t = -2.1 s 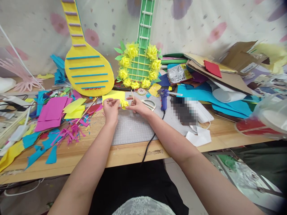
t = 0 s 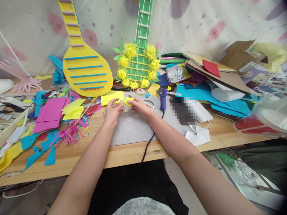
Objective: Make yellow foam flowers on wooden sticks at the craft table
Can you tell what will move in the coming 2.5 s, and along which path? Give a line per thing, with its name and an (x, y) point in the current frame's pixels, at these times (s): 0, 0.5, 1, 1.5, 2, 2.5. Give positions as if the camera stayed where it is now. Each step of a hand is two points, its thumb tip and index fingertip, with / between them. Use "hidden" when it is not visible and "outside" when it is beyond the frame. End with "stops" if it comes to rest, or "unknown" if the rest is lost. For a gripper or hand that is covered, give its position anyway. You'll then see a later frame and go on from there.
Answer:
yellow foam flower: (127, 102) (128, 102) (124, 99) (122, 96) (122, 97) (120, 97)
thin wooden stick: (133, 97) (134, 97) (133, 99) (127, 102) (125, 104) (124, 105)
left hand: (124, 103)/(119, 99) (125, 105)/(122, 99) (121, 103)/(116, 101) (120, 103)/(116, 98) (121, 102)/(116, 100) (118, 102)/(111, 102)
right hand: (127, 102)/(127, 102) (128, 100)/(129, 100) (134, 94)/(133, 96) (126, 102)/(128, 103) (124, 104)/(127, 107) (122, 105)/(125, 107)

